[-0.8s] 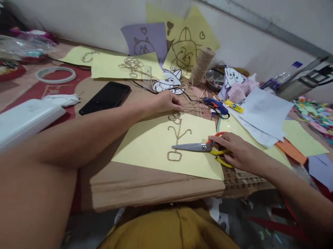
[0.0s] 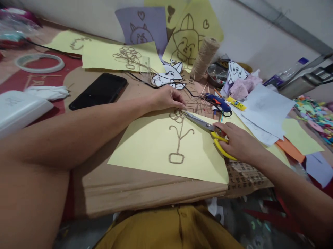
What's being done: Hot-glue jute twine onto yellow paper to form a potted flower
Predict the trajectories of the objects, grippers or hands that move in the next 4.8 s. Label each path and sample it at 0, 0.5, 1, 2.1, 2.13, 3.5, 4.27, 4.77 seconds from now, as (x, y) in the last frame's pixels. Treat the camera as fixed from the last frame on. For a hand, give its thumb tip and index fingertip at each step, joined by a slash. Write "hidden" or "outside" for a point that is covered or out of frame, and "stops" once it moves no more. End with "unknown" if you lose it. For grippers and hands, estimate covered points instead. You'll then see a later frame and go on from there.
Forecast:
scissors with red and yellow handles: (212, 129) (209, 127) (209, 127) (210, 126) (210, 126) (221, 134) (218, 134) (218, 135)
left hand: (185, 109)/(184, 107) (185, 109)/(185, 107) (185, 110)/(184, 108) (185, 110)/(182, 108) (184, 110)/(182, 108) (183, 105)/(180, 104) (175, 111)/(178, 114) (174, 111)/(179, 114)
right hand: (220, 140)/(213, 125) (217, 138)/(209, 126) (217, 137)/(208, 124) (217, 136)/(212, 123) (217, 136)/(212, 123) (231, 144)/(223, 130) (224, 140)/(219, 128) (224, 104)/(228, 104)

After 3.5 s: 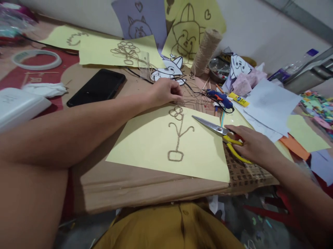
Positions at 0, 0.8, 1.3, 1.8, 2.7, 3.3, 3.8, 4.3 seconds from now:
blue hot glue gun: (221, 99) (221, 99) (219, 98) (215, 98) (205, 97) (203, 100) stops
jute twine strand: (182, 99) (178, 109) (179, 109) (178, 108) (173, 107) stops
left hand: (183, 101)/(180, 100) (175, 108)/(178, 111) (174, 108)/(179, 111) (172, 107)/(178, 110) (169, 103)/(173, 108) stops
right hand: (233, 141)/(224, 127) (225, 138)/(220, 125) (226, 100)/(230, 100) unknown

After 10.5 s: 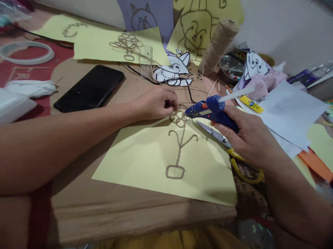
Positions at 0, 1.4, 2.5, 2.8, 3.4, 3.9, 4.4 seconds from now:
blue hot glue gun: (210, 111) (210, 109) (219, 95) (226, 91) (225, 93) (230, 93) (229, 98)
jute twine strand: (176, 112) (176, 112) (177, 108) (177, 106) (173, 98) (172, 91) (191, 68)
left hand: (172, 108)/(176, 112) (172, 107)/(176, 111) (172, 108)/(176, 110) (171, 108)/(175, 108) (171, 94)/(171, 90) (171, 93)/(169, 94) (189, 56)/(189, 60)
right hand: (216, 125)/(208, 113) (215, 123)/(209, 112) (221, 111)/(216, 101) (226, 103)/(223, 100) (225, 107)/(228, 103) (229, 98)/(233, 100) (233, 99)/(235, 101)

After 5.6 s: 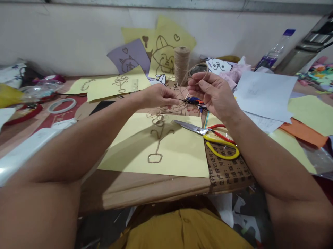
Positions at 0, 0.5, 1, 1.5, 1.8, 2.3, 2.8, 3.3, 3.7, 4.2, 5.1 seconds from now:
blue hot glue gun: (196, 102) (199, 101) (204, 94) (210, 93) (199, 97) stops
jute twine strand: (182, 97) (176, 91) (170, 102) (149, 77) (177, 90) (185, 95) (193, 98) (191, 100) (195, 100) (191, 97) (192, 100)
left hand: (178, 104)/(176, 104) (152, 79)/(150, 69) (166, 105)/(168, 106) (142, 66)/(143, 68) (168, 84)/(165, 82) (172, 89)/(170, 88) (189, 100)/(191, 101) (188, 103)/(185, 106) (193, 104)/(188, 104) (190, 101)/(184, 106) (190, 104)/(183, 108)
right hand: (193, 76)/(193, 78) (206, 97)/(207, 93) (209, 97)/(208, 94) (215, 99)/(218, 93) (195, 91)/(194, 82) (192, 93)/(193, 96) (185, 97)/(192, 104) (188, 98)/(193, 106) (192, 93)/(195, 106) (188, 97)/(191, 104) (185, 95)/(198, 109)

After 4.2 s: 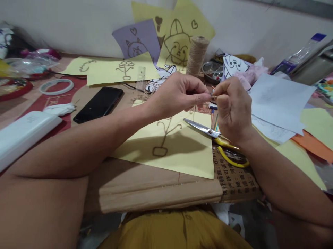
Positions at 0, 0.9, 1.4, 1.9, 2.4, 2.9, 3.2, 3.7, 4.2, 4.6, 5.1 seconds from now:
blue hot glue gun: (225, 97) (225, 97) (221, 96) (243, 68) (231, 65) stops
jute twine strand: (212, 95) (210, 99) (192, 92) (187, 73) stops
left hand: (216, 100)/(206, 105) (212, 103)/(203, 108) (197, 87)/(194, 90) (190, 75)/(183, 78) (182, 76)/(180, 79) (183, 76)/(181, 78) (184, 78)/(182, 79) stops
right hand: (219, 97)/(212, 104) (213, 94)/(218, 110) (221, 98)/(228, 96) (231, 89)/(234, 78) (215, 88)/(224, 75) (215, 90)/(224, 72) (216, 90)/(225, 73) (218, 91)/(224, 73) (217, 91)/(223, 72) (217, 90)/(225, 74) (219, 91)/(226, 73)

